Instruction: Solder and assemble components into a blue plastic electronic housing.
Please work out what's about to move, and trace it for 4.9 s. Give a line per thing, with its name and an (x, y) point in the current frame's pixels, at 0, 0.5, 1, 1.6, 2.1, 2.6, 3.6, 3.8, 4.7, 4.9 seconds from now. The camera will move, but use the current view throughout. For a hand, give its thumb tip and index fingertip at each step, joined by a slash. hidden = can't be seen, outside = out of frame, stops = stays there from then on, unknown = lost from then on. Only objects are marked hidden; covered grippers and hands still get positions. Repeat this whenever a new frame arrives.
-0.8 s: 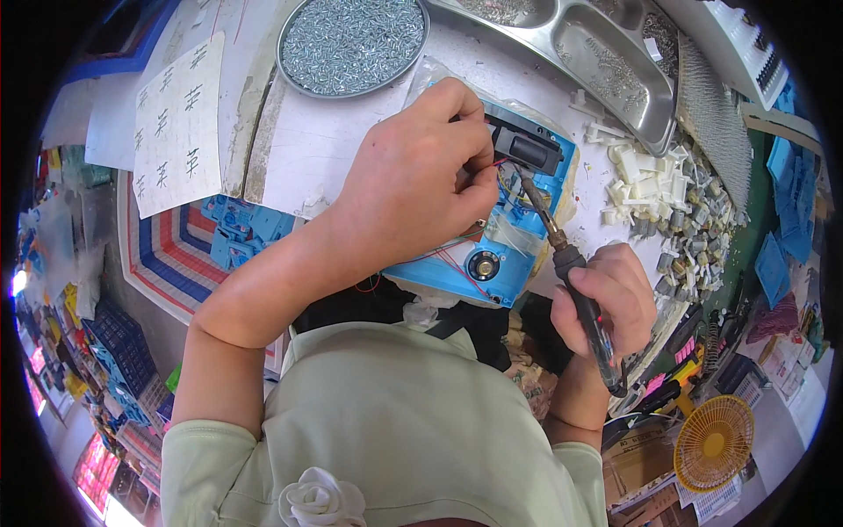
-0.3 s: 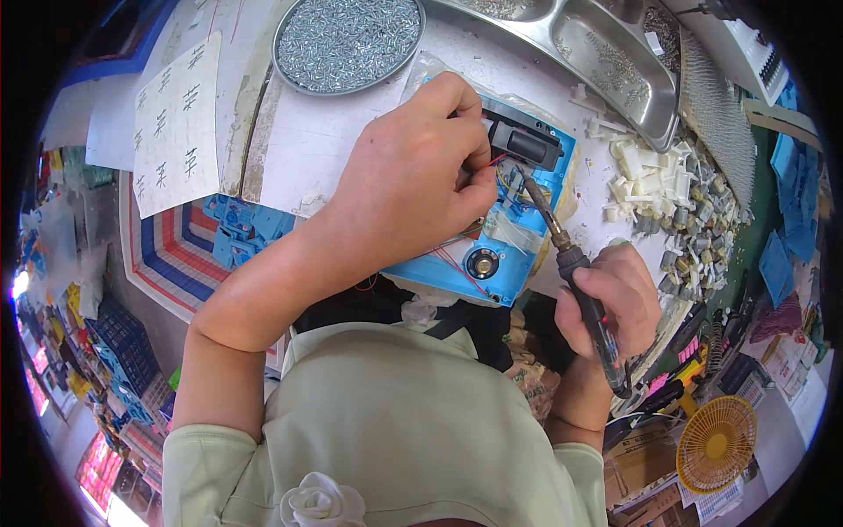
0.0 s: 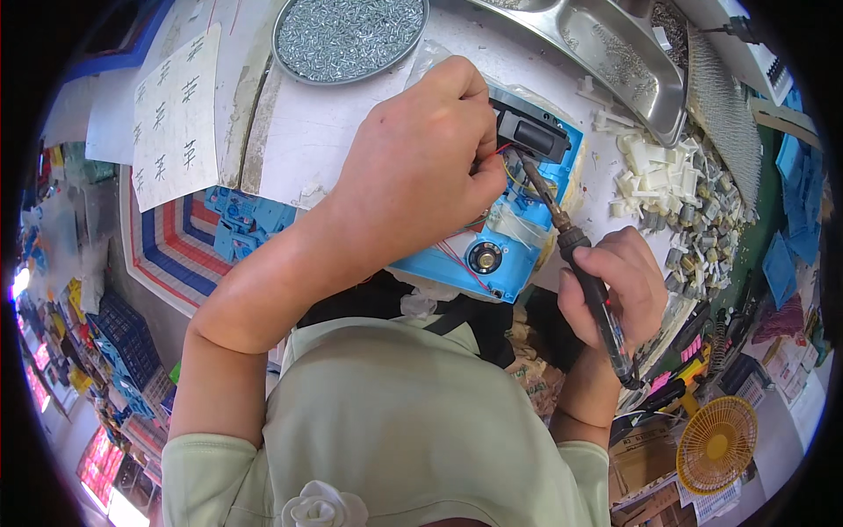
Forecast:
black-handled soldering iron: (578, 254) (576, 248) (577, 247) (596, 281) (611, 292) (654, 288) (576, 312) (571, 310) (596, 327) (595, 327)
left hand: (482, 154)/(473, 150) (481, 152)/(472, 150) (485, 151)/(473, 149) (484, 153)/(472, 150) (479, 158)/(469, 150) (499, 229)/(518, 215) (471, 237)/(482, 231) (473, 238)/(483, 233) stops
right hand: (560, 264)/(580, 249) (559, 258)/(577, 242) (559, 258)/(580, 241) (577, 295)/(611, 282) (593, 304)/(627, 296) (615, 306)/(659, 286) (565, 327)/(581, 305) (562, 327)/(577, 304) (584, 353)/(607, 325) (587, 351)/(607, 323)

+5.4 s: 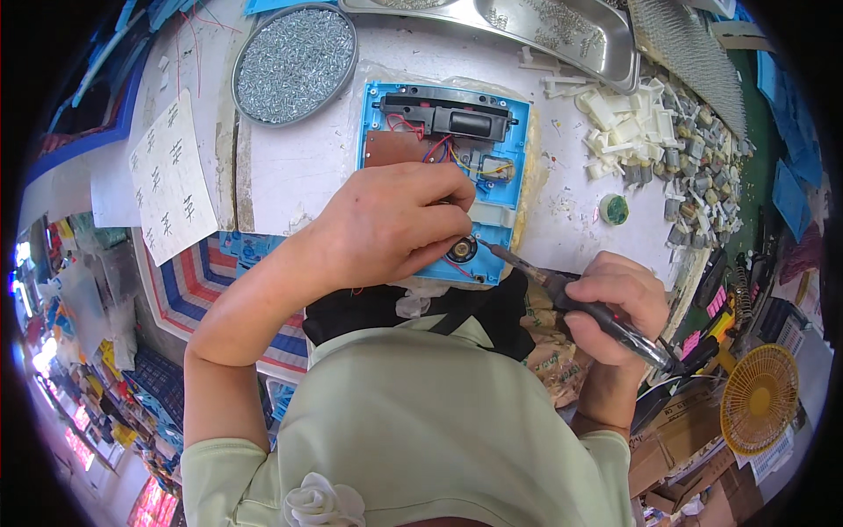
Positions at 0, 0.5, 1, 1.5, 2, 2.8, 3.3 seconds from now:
black-handled soldering iron: (568, 292) (556, 288) (592, 305) (629, 297) (643, 283) (710, 369) (734, 355)
left hand: (446, 238)/(459, 230) (445, 237)/(458, 228) (446, 234)/(457, 228) (440, 230)/(451, 220) (418, 160)/(412, 150) (415, 219)/(438, 203) (411, 205)/(431, 189)
right hand: (561, 315)/(576, 288) (551, 308)/(562, 282) (590, 333)/(606, 296) (641, 331)/(646, 287) (659, 318)/(659, 272) (715, 394)/(720, 378) (740, 333)/(739, 323)

